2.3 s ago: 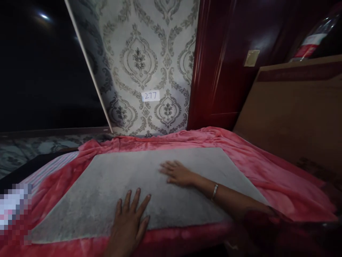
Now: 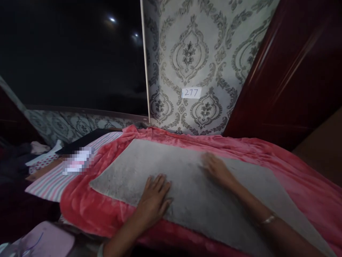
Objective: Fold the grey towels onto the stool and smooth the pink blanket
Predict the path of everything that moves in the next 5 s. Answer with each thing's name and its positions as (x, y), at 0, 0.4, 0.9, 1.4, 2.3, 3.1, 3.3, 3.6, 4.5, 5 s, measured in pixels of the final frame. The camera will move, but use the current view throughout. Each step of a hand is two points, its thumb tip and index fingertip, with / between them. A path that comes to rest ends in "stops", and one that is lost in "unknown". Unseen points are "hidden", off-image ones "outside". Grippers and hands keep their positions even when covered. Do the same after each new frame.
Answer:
left hand: (168, 202)/(172, 184) (158, 210)/(164, 191) (147, 202)/(148, 181) (138, 197)/(139, 179) (130, 197)/(129, 179) (128, 188)/(127, 174) (128, 187)/(126, 173) (128, 185)/(126, 172) (169, 198)/(171, 180) (196, 193)/(201, 179)
right hand: (204, 167)/(202, 158) (167, 160)/(165, 153) (145, 173)/(140, 164) (138, 167)/(132, 161) (130, 155)/(129, 149) (160, 151)/(161, 144) (167, 165)/(166, 155) (197, 188)/(192, 173) (219, 201)/(216, 185) unknown

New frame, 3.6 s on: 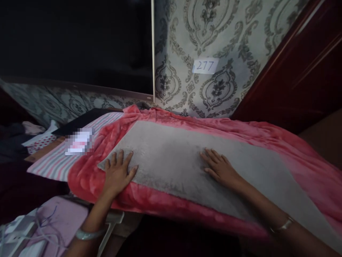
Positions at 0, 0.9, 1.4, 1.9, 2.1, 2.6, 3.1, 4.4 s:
left hand: (135, 166)/(131, 153) (177, 177)/(178, 161) (205, 173)/(209, 160) (203, 166)/(206, 152) (201, 164)/(206, 151) (200, 163)/(206, 151) (201, 163)/(205, 151) (203, 163)/(206, 151)
right hand: (204, 167)/(199, 154) (225, 179)/(222, 165) unknown

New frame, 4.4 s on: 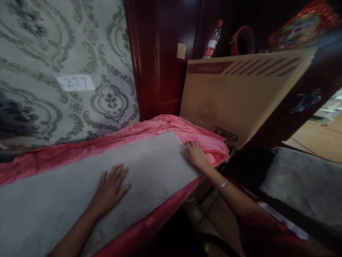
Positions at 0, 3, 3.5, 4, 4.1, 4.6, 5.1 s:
grey towel: (94, 193) (120, 198) (143, 181) (150, 175) (152, 174) (147, 175) (148, 175)
left hand: (128, 185)/(127, 170) outside (92, 181)/(98, 166) (123, 176)/(126, 163) (134, 175)/(131, 164) (69, 202)/(69, 192) (68, 229)/(60, 214)

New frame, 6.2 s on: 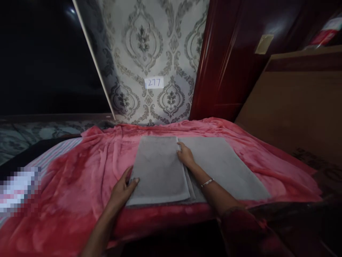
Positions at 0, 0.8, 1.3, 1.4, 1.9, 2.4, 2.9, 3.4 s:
left hand: (139, 177)/(131, 166) (142, 184)/(134, 167) (142, 169)/(143, 160) (154, 162)/(158, 154) (171, 161)/(175, 149) (172, 149)/(173, 140) (177, 148)/(176, 139) (161, 146)/(159, 137)
right hand: (179, 151)/(178, 142) (181, 173)/(181, 157) (171, 181)/(167, 165) (165, 194)/(158, 174) (164, 199)/(156, 179) stops

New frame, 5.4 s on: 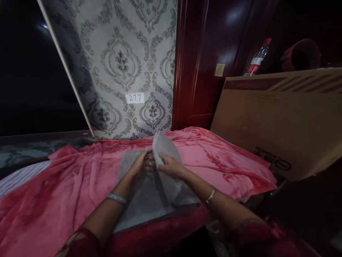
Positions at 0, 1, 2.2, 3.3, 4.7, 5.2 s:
grey towel: (158, 182) (151, 184) stops
left hand: (148, 148)/(156, 154) (138, 172)/(139, 168) (135, 155)/(133, 145) (133, 164)/(129, 153) (142, 179)/(145, 168) (148, 160)/(151, 155)
right hand: (157, 168)/(153, 160) (180, 171)/(179, 168) (168, 173)/(168, 159) (147, 204)/(139, 195) (150, 237)/(139, 210) (138, 192)/(133, 179)

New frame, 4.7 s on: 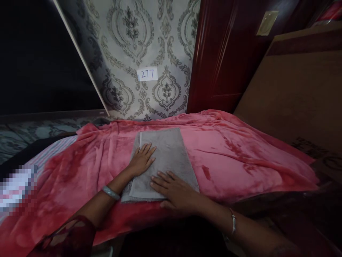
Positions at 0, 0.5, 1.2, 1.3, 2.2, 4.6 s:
grey towel: (160, 162) (160, 162) (160, 162) (160, 162) (160, 162) (157, 155)
left hand: (153, 159)/(156, 148) (159, 141)/(162, 136) (159, 142)/(161, 136) (164, 140)/(167, 133) (172, 141)/(176, 136) (118, 152)/(117, 145)
right hand: (158, 209)/(149, 186) (149, 170)/(144, 158) (156, 192)/(146, 176) (164, 167)/(158, 157) (164, 196)/(154, 177) (186, 174)/(177, 170)

